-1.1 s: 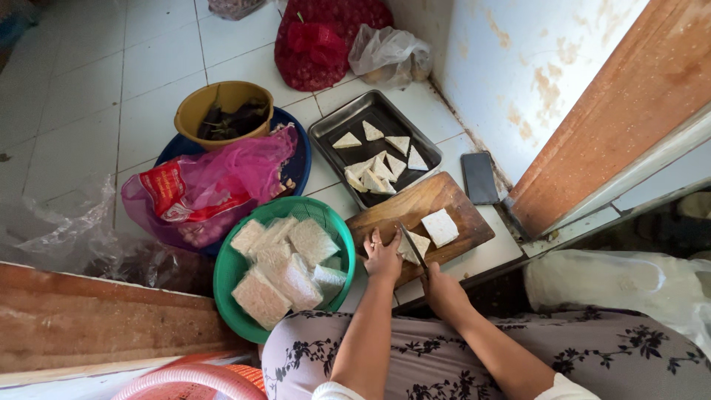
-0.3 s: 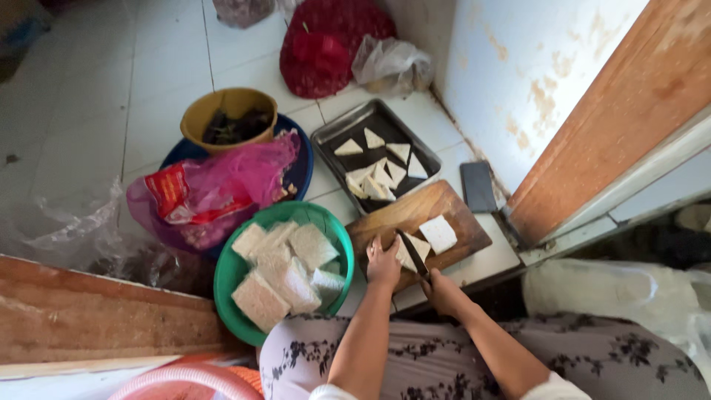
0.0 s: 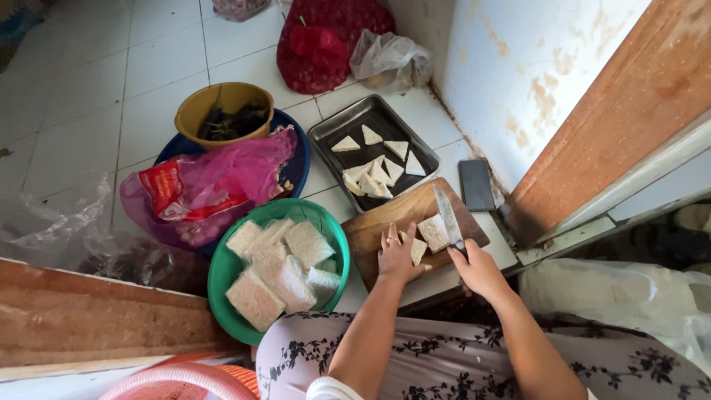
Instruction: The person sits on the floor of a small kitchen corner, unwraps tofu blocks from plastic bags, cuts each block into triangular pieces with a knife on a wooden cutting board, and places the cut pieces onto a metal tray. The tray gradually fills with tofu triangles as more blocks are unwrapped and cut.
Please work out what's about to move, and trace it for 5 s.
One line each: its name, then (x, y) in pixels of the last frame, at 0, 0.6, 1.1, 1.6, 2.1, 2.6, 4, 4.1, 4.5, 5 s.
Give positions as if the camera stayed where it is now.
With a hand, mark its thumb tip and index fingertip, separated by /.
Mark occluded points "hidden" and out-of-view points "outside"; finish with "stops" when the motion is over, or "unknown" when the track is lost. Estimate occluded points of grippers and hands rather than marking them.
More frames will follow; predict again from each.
kitchen knife with dark handle: (451, 227) (450, 222) (460, 227) (444, 245) (441, 247) (448, 234) (458, 223) (459, 220) (449, 216) (451, 218)
small white tofu piece: (417, 250) (399, 198) (380, 154) stops
plastic-wrapped tofu block: (308, 243) (308, 243) (308, 243) (308, 243) (308, 243) (308, 243) (308, 243) (273, 238) (281, 236) (310, 217)
left hand: (426, 270)/(413, 224) (403, 217)/(398, 175) (429, 239)/(430, 214) (430, 250)/(430, 225) (428, 250)/(432, 230) (442, 250)/(426, 217) (318, 215)/(288, 222) (318, 218)/(283, 225) (312, 225)/(288, 219) (322, 208)/(309, 199)
right hand: (448, 249)/(459, 252) (450, 246)/(456, 250) (457, 247)/(468, 254) (446, 268)/(459, 269) (446, 273)/(454, 275) (452, 254)/(458, 263) (457, 238)/(463, 248) (459, 238)/(464, 247) (451, 237)/(460, 246) (450, 241)/(459, 243)

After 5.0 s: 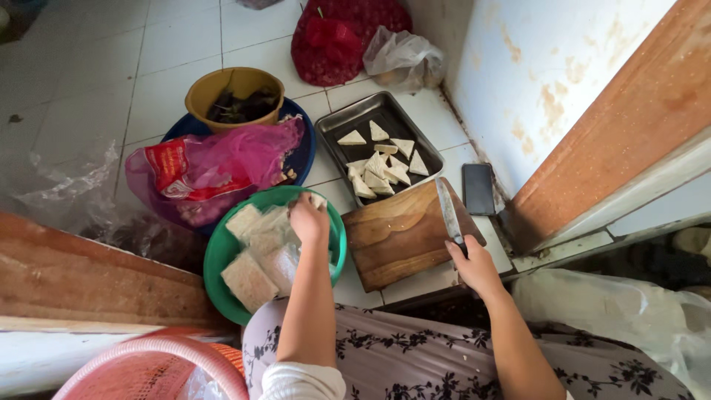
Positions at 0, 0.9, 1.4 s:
kitchen knife with dark handle: (451, 220) (473, 211) (468, 218)
plastic-wrapped tofu block: (311, 207) (428, 237) (428, 237)
left hand: (324, 199)/(311, 190) (403, 208)/(410, 205) (411, 220)/(411, 218)

